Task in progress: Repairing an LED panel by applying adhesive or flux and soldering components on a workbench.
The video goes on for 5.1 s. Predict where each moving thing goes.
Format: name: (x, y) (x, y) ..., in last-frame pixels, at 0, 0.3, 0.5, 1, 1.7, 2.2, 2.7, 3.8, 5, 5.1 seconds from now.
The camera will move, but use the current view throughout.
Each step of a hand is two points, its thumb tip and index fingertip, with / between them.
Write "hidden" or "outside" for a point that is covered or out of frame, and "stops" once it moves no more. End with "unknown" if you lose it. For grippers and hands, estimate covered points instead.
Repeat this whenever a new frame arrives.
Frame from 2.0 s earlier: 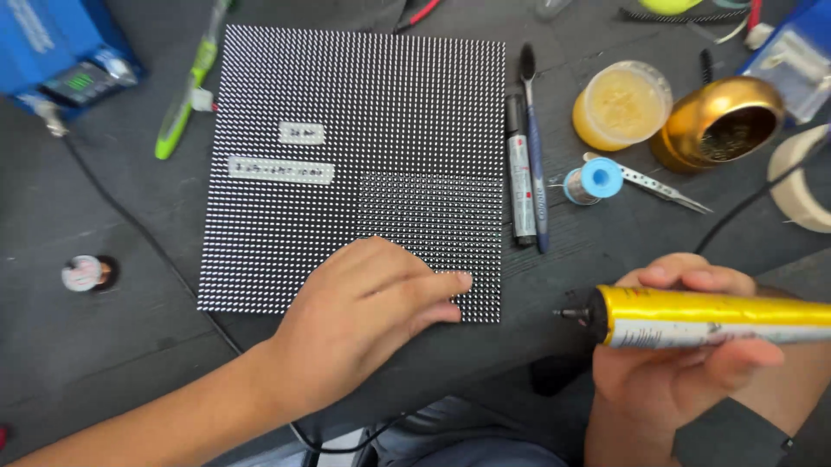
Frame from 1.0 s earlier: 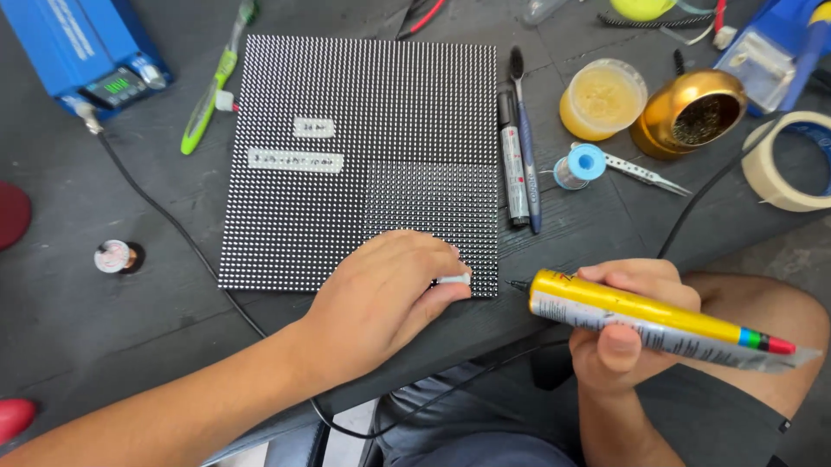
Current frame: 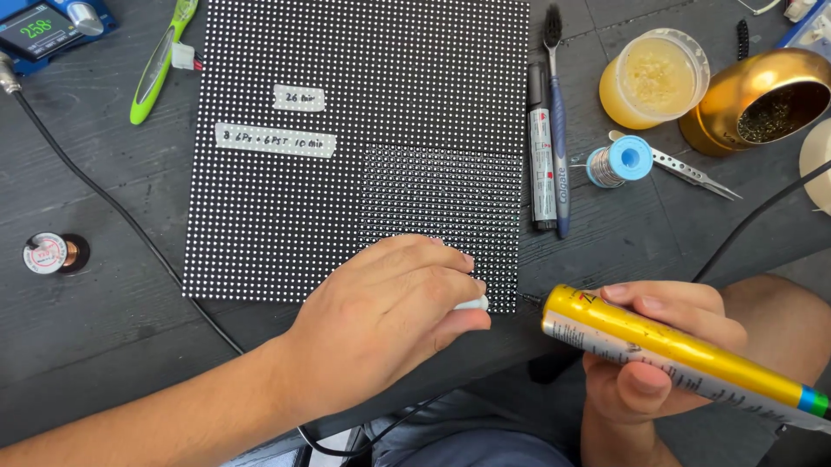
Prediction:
right hand: (653, 377)/(659, 309) (655, 382)/(661, 311) (656, 385)/(658, 308) (655, 387)/(660, 311) (654, 383)/(660, 313) (658, 392)/(654, 311) (654, 396)/(654, 314) (653, 370)/(661, 306) (641, 367)/(653, 302) (640, 367)/(652, 302)

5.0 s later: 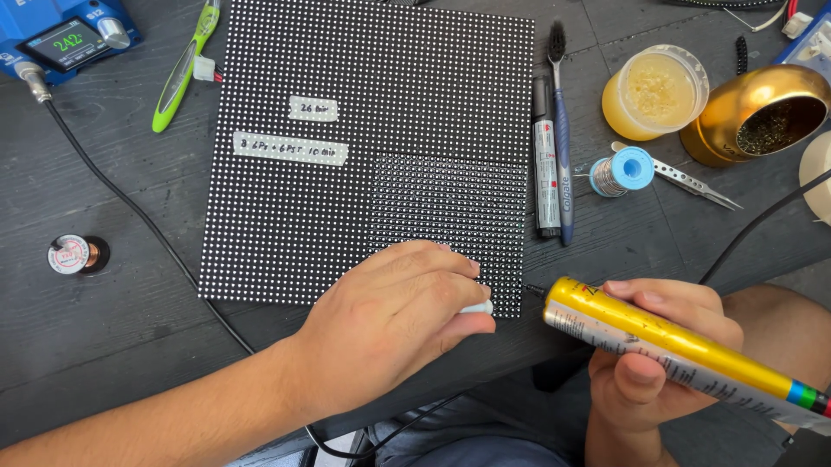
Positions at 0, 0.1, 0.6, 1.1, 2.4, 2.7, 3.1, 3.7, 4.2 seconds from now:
yellow adhesive tube: (686, 354) (686, 354) (687, 354) (684, 349) (746, 417) (750, 424) (750, 420) (768, 410) (576, 427)
small white tube cap: (478, 307) (478, 307) (477, 307) (477, 307) (519, 355) (522, 378) (524, 387) (524, 389) (344, 278)
left hand: (490, 326)/(480, 300) (490, 326)/(480, 300) (490, 326)/(480, 300) (490, 327)/(479, 299) (523, 372)/(525, 342) (527, 396)/(535, 366) (532, 404)/(538, 374) (523, 407)/(533, 378) (335, 304)/(366, 283)
right hand: (644, 367)/(656, 306) (644, 367)/(655, 306) (645, 366)/(656, 304) (643, 360)/(651, 304) (748, 460)/(710, 351) outside/(708, 359) outside/(709, 356) outside/(723, 343) (557, 456)/(580, 368)

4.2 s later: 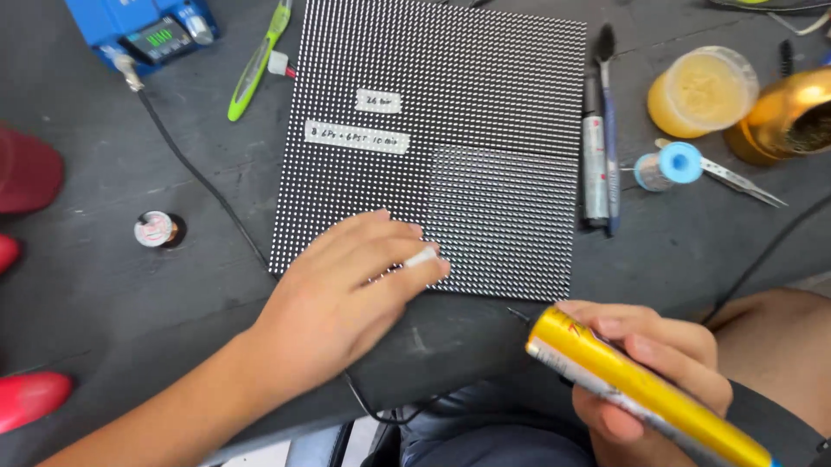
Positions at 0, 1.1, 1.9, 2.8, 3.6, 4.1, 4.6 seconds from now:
yellow adhesive tube: (643, 396) (551, 356) (559, 364) (568, 366) (600, 342) (591, 335) (588, 338)
small white tube cap: (421, 257) (388, 242) stops
left hand: (411, 280)/(441, 261) (385, 271)/(409, 246) (388, 269)/(409, 246) (392, 267)/(412, 243) (387, 264)/(409, 244) stops
right hand: (625, 420)/(644, 344) (543, 379)/(582, 329) (578, 380)/(583, 335) (602, 381)/(590, 334) (607, 348)/(590, 302) (601, 342)/(586, 292) (599, 339)/(582, 297)

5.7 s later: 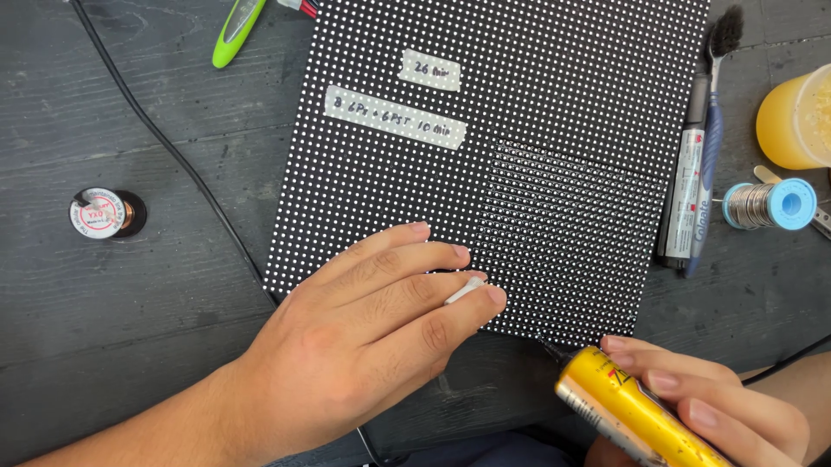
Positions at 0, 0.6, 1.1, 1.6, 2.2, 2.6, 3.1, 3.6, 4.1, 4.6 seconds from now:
yellow adhesive tube: (647, 423) (658, 430) outside outside outside outside outside outside outside (830, 335)
small white tube cap: (465, 289) (470, 290) (560, 400) (590, 462) (558, 307) (510, 292) (485, 291) stops
black square LED panel: (491, 135) (491, 135) (491, 135) (491, 135) (537, 142) (499, 147) (470, 151) stops
left hand: (460, 328)/(497, 299) (467, 328)/(501, 300) (556, 426)/(574, 415) outside (571, 374)/(587, 330) (547, 364)/(540, 313) (530, 347)/(512, 304) (526, 346)/(507, 304) (524, 347)/(504, 304) (520, 347)/(500, 304)
right hand: (676, 452)/(693, 402) (722, 426)/(678, 393) outside/(830, 436) outside outside outside outside outside/(823, 278) outside/(811, 283) outside/(817, 289)

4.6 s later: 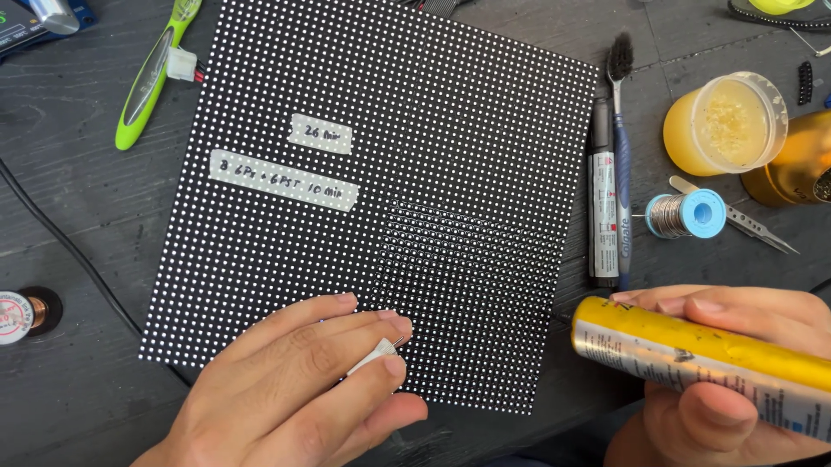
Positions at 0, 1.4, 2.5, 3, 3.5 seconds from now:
yellow adhesive tube: (712, 361) (718, 367) outside outside outside
small white tube cap: (374, 355) (372, 357) outside outside outside
left hand: (424, 405)/(384, 372) (424, 409)/(386, 371) outside outside outside
right hand: (732, 407)/(707, 308) (734, 416)/(716, 314) outside/(786, 424) outside/(777, 443) outside/(788, 458)

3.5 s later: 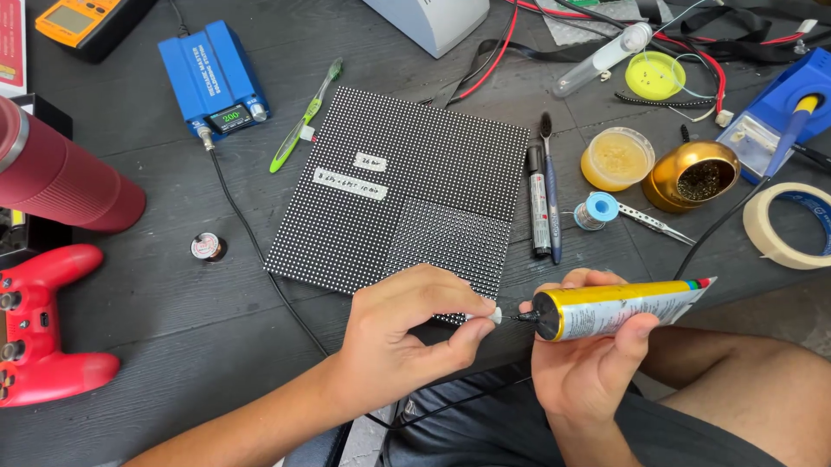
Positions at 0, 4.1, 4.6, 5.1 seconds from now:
yellow adhesive tube: (617, 307) outside outside hidden
small white tube cap: (490, 314) outside outside hidden
right hand: (649, 322)/(589, 278) outside outside outside

